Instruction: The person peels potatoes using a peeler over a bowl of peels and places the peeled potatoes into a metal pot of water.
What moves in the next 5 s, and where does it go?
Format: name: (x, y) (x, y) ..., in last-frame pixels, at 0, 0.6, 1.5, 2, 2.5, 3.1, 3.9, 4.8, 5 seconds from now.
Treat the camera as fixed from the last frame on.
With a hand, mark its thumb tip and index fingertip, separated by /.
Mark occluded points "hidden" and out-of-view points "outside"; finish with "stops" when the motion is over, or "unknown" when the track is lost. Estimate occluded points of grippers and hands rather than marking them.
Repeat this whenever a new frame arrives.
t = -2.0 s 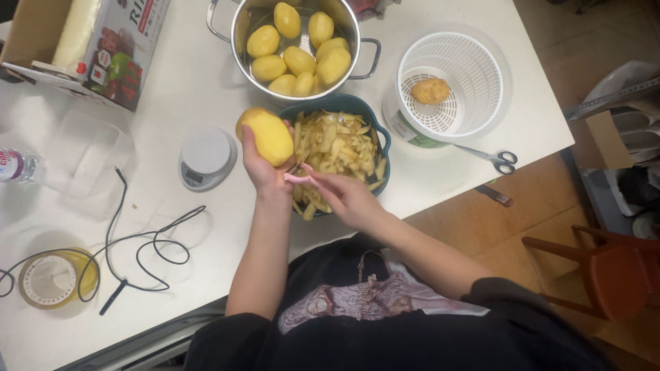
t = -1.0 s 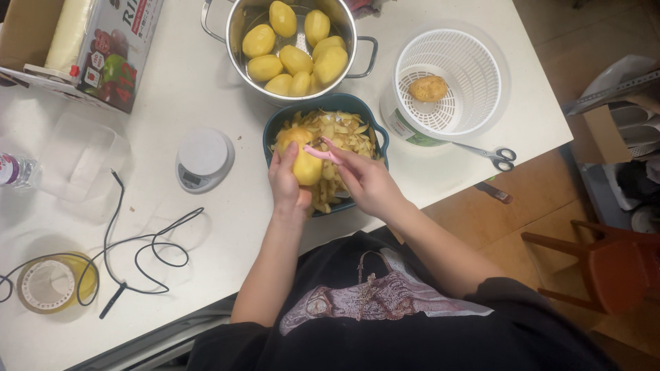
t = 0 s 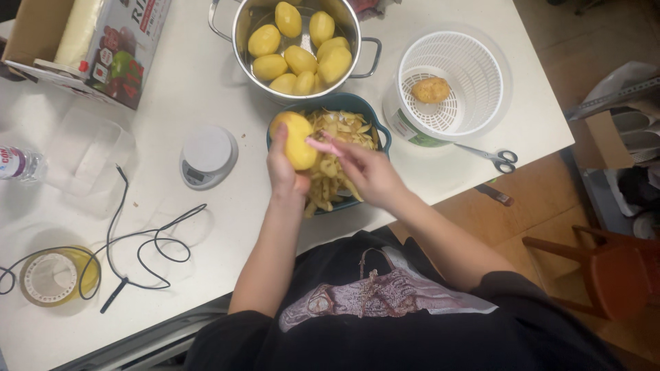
large yellow potato: (295, 140) (304, 146) (299, 143) (269, 128) (309, 149) (335, 161) (313, 173) (295, 158) (307, 170)
pink vegetable peeler: (325, 145) (341, 139) (341, 148) (308, 185) (351, 132) (355, 123) (355, 152) (346, 180) (347, 170)
left hand: (279, 126)/(294, 121) (279, 130)/(302, 122) (276, 127)/(297, 120) (244, 113)/(268, 104) (284, 129)/(317, 125) (357, 187)/(321, 140) (288, 166)/(311, 150) (273, 148)/(293, 133) (296, 162)/(304, 147)
right hand: (343, 163)/(332, 139) (359, 154)/(350, 134) (360, 163)/(352, 142) (325, 192)/(310, 177) (352, 161)/(359, 123) (349, 151)/(349, 115) (368, 170)/(357, 143) (374, 192)/(360, 171) (375, 181)/(360, 161)

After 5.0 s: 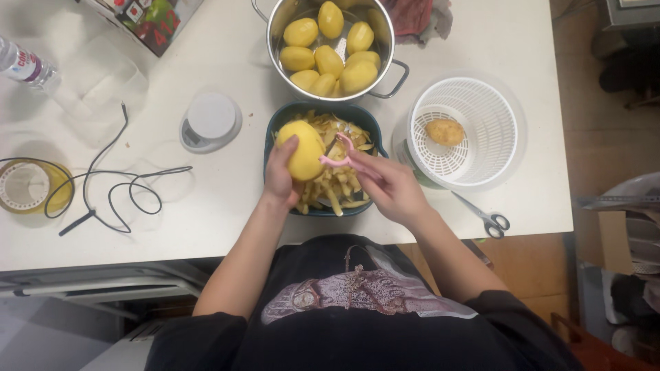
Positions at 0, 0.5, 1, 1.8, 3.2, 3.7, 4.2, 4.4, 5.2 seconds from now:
large yellow potato: (302, 149) (295, 139) (299, 131) (295, 132) (285, 128) (291, 129) (295, 137) (289, 134) (292, 127)
pink vegetable peeler: (338, 158) (321, 174) (335, 146) (338, 157) (321, 176) (338, 166) (325, 156) (312, 177) (319, 159)
left hand: (293, 137)/(306, 128) (278, 124)/(301, 119) (275, 116)/(297, 110) (269, 119)/(286, 112) (265, 117)/(288, 113) (266, 116)/(294, 110) (286, 124)/(301, 119) (274, 122)/(295, 117) (278, 115)/(298, 113)
right hand: (361, 176)/(353, 152) (339, 195)/(331, 174) (351, 167)/(345, 141) (349, 176)/(344, 153) (340, 193)/(332, 170) (356, 186)/(351, 162) (343, 177)/(337, 152) (335, 193)/(328, 170) (336, 183)/(328, 161)

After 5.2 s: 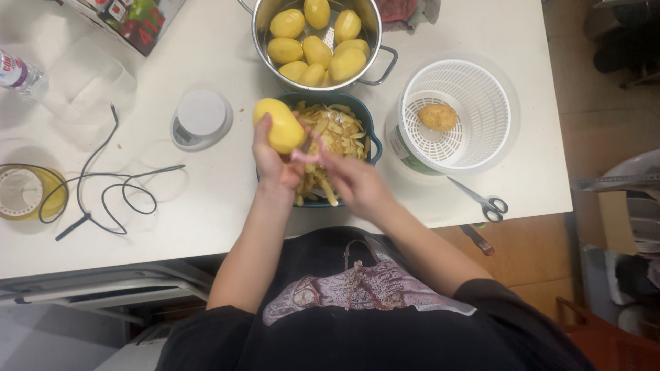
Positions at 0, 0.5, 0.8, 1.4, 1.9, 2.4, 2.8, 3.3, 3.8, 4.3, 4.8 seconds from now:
large yellow potato: (279, 125) (282, 131) (272, 119) (290, 125) (272, 124) (277, 121) (283, 122) (287, 130) (295, 119) (272, 126) (279, 119)
pink vegetable peeler: (308, 156) (325, 146) (302, 160) (330, 149) (307, 170) (333, 149) (318, 140) (321, 150) (332, 146) (327, 158) (314, 132)
left hand: (264, 113)/(285, 110) (260, 121)/(287, 114) (249, 110)/(280, 104) (260, 116)/(298, 108) (251, 117)/(279, 103) (244, 114)/(278, 106) (264, 110)/(284, 105) (268, 121)/(285, 113) (277, 108)/(291, 103) (248, 114)/(264, 106) (262, 106)/(284, 101)
right hand: (327, 178)/(317, 156) (345, 165)/(335, 137) (324, 177)/(316, 154) (347, 166)/(341, 142) (328, 185)/(319, 161) (349, 169)/(343, 146) (332, 162)/(329, 137) (331, 170)/(330, 148) (335, 165)/(333, 148) (335, 175)/(329, 158) (330, 157)/(326, 132)

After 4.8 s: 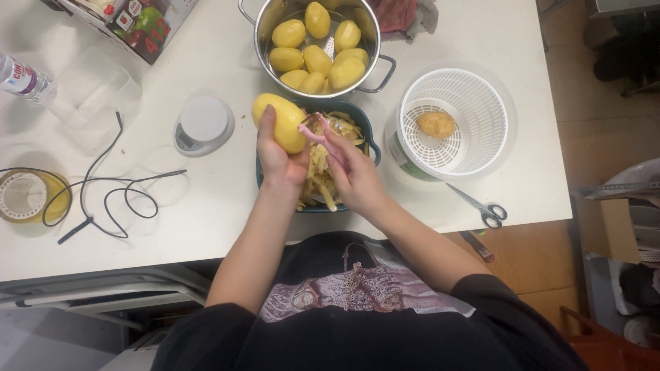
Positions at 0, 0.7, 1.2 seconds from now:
large yellow potato: (282, 122) (283, 133) (266, 129)
pink vegetable peeler: (316, 135) (335, 154) (303, 176)
left hand: (266, 108)/(287, 104) (257, 118)/(290, 115) (245, 115)/(270, 112)
right hand: (332, 159)/(328, 135) (349, 171)/(339, 151) (326, 193)/(316, 172)

